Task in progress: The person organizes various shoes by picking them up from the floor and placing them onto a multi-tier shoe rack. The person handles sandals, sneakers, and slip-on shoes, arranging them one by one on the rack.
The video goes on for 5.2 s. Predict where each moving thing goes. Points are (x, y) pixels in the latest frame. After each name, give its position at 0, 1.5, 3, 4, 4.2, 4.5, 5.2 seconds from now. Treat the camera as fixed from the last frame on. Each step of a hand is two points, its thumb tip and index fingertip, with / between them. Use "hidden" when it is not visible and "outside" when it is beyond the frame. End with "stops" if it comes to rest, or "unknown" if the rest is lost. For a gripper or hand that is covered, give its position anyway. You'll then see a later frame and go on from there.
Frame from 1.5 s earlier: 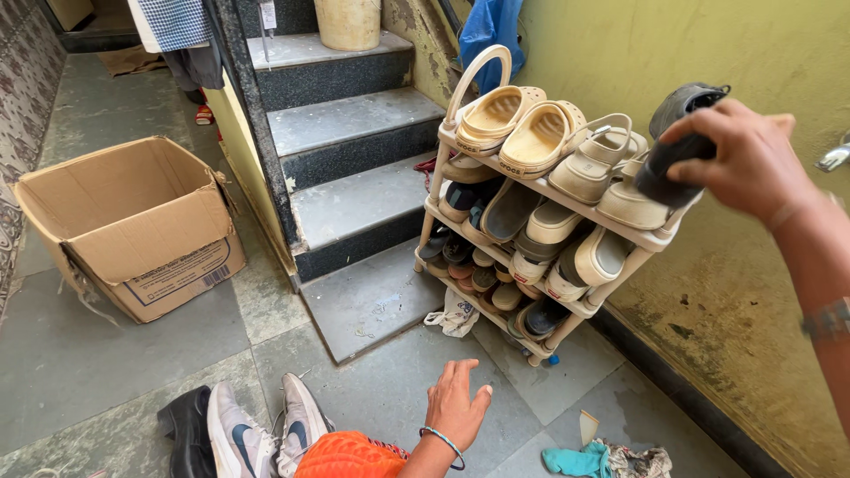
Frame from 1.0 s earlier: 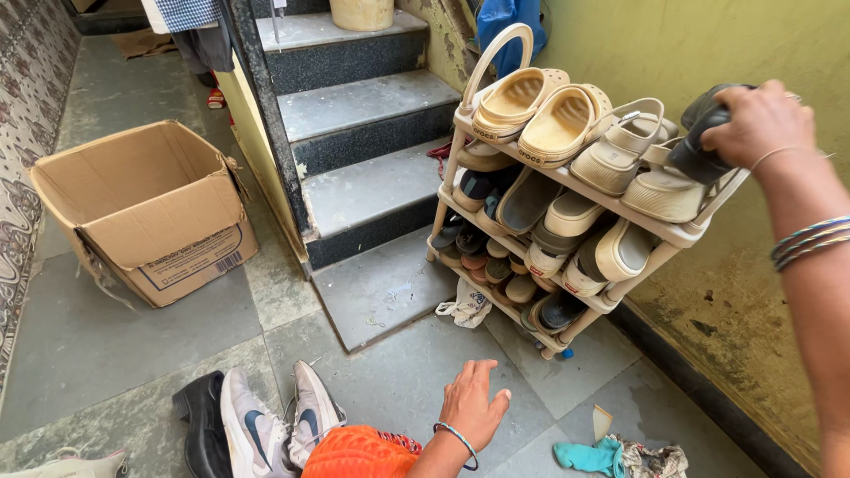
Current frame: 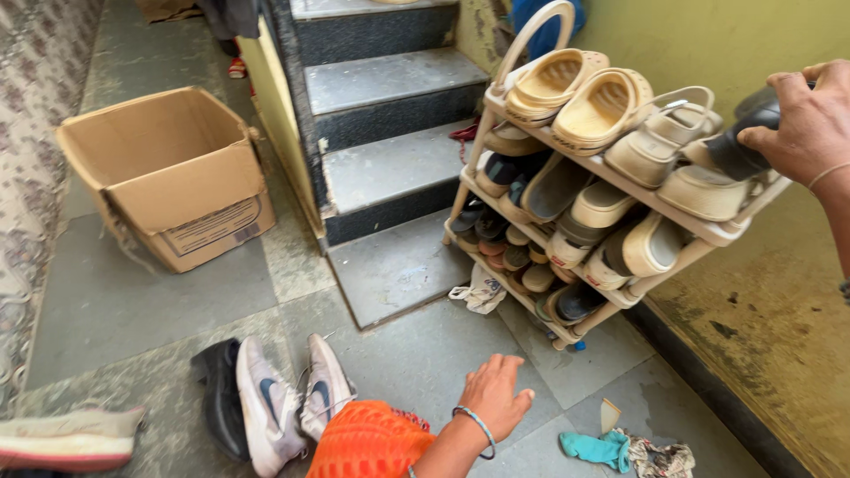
black leather shoe: (757, 130) hidden hidden (803, 131) stops
black leather shoe: (220, 396) (216, 403) (502, 410) (529, 295) (529, 287) (647, 173) (712, 95)
left hand: (530, 395)/(518, 361) (231, 444)/(219, 465) (378, 378)/(368, 359) (512, 312)/(522, 292) (498, 286)/(526, 283) (502, 257)/(533, 248) (481, 314)/(491, 306)
right hand: (739, 141)/(775, 89) (283, 408)/(276, 381) (523, 463)/(546, 411) (591, 354)/(581, 277) (551, 382)/(566, 319) (609, 273)/(647, 213) (672, 110)/(694, 63)

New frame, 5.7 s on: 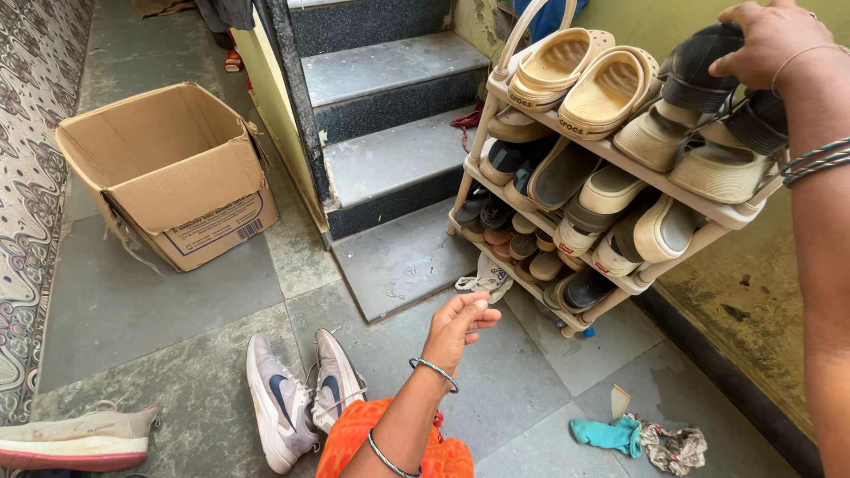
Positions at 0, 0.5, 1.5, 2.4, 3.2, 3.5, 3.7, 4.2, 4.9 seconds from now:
black leather shoe: (704, 66) (737, 57) (704, 74) hidden hidden hidden hidden hidden hidden
white Nike sneaker: (335, 380) (335, 380) (335, 380) (335, 380) (335, 380) (335, 380) (335, 380) (338, 360) (386, 331)
white Nike sneaker: (279, 401) (279, 401) (279, 401) (279, 401) (279, 401) (279, 401) (274, 395) (241, 399) (216, 401)
left hand: (481, 301)/(487, 296) (474, 303)/(479, 298) (466, 306)/(472, 300) (477, 298)/(478, 292) (285, 432)/(291, 430) (328, 439)/(324, 440) (339, 446)/(330, 433) (303, 447)/(273, 434) (260, 457)/(229, 452)
right hand: (709, 74)/(734, 18) (680, 95)/(700, 43) (700, 93)/(712, 33) (647, 85)/(634, 41) (292, 372)/(269, 353) (349, 363)/(340, 350) (367, 388)/(353, 384) (356, 416)/(359, 407) (417, 393)/(421, 366)

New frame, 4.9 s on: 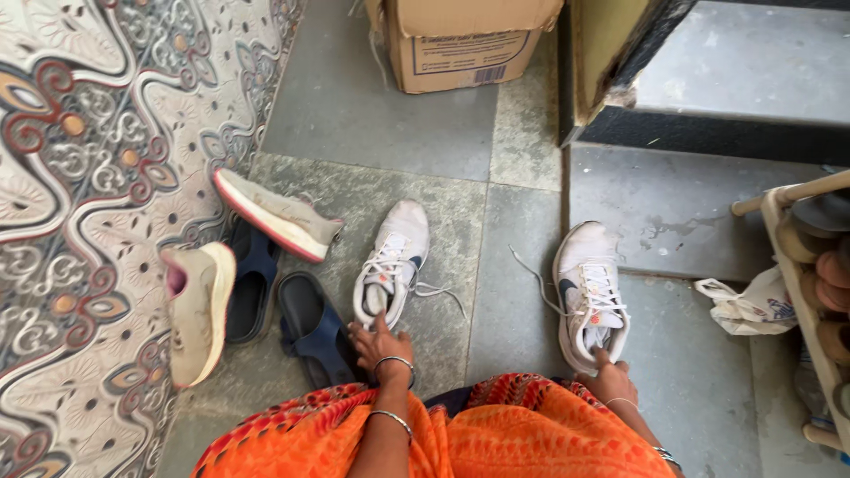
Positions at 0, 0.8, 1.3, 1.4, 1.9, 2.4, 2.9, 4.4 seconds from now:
white Nike sneaker: (590, 292) (674, 331) outside hidden hidden hidden hidden hidden
white Nike sneaker: (392, 266) (541, 333) (658, 438) stops
left hand: (403, 333)/(379, 310) (500, 369)/(498, 351) (634, 351)/(635, 317) (809, 405)/(804, 349) outside outside outside outside
right hand: (578, 373)/(596, 346) (653, 405)/(656, 405) outside outside unknown

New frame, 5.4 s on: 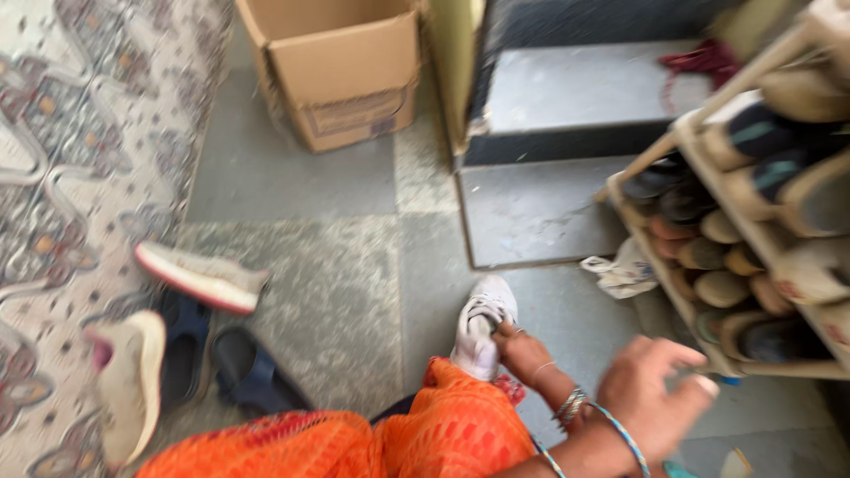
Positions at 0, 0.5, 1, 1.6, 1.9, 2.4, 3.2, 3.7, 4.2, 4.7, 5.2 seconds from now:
white Nike sneaker: (483, 325) outside outside outside outside outside outside outside outside outside outside
left hand: (701, 383)/(688, 363) (657, 343)/(645, 301) (653, 339)/(644, 313) (694, 357)/(686, 330) (733, 375)/(725, 348) outside outside outside outside outside outside
right hand: (498, 358)/(494, 348) (783, 358)/(800, 302) outside outside outside outside outside outside outside outside outside

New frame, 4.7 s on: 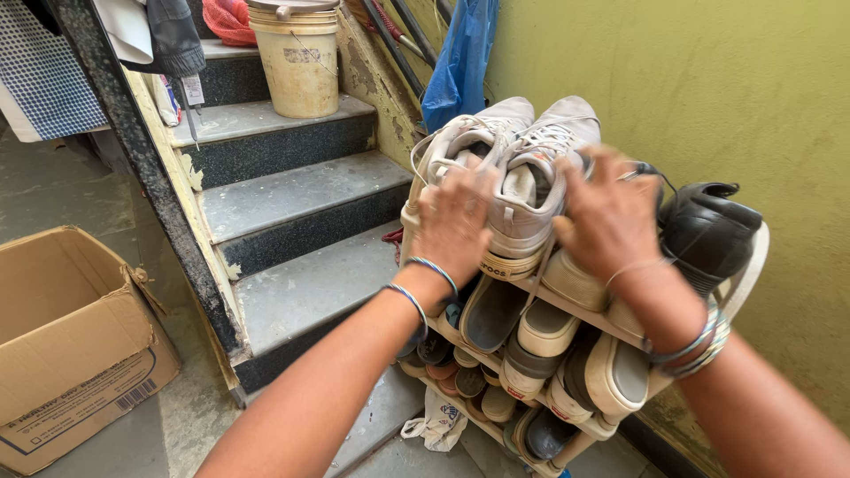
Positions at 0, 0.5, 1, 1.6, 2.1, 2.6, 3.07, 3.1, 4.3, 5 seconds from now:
black leather shoe: (709, 234) (709, 234) (709, 234) (711, 260) (713, 247) hidden hidden hidden hidden hidden
black leather shoe: (644, 183) (618, 215) (632, 217) (624, 239) stops
left hand: (486, 235)/(488, 166) (523, 226)/(551, 175) (532, 231)/(569, 181) (587, 333)/(629, 246) (463, 471)/(501, 372) outside outside outside outside outside
right hand: (562, 226)/(564, 159) (597, 247)/(619, 181) (590, 260)/(611, 185) (668, 288)/(701, 249) (657, 275)/(688, 215) (483, 323)/(488, 289) outside outside outside outside

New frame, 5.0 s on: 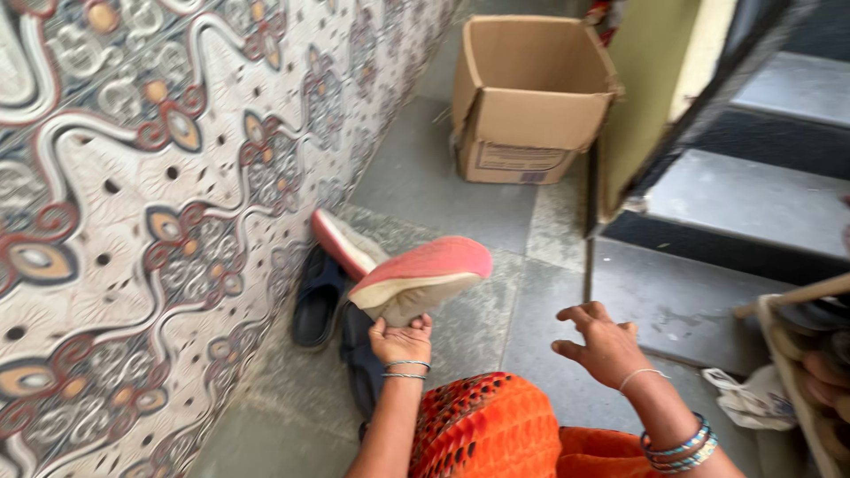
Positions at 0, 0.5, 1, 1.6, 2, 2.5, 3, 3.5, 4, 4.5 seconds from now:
beige sneaker with pink sole: (420, 279) (640, 251) outside outside outside outside outside outside outside outside
left hand: (378, 315)/(398, 302) (553, 265)/(583, 264) (681, 331)/(686, 333) outside/(844, 359) outside outside (847, 435)/(838, 439) (822, 446)/(797, 435) (840, 437)/(817, 405) (831, 427)/(812, 426)
right hand: (555, 346)/(560, 319) (637, 288)/(654, 250) (810, 313)/outside outside outside outside outside outside outside outside

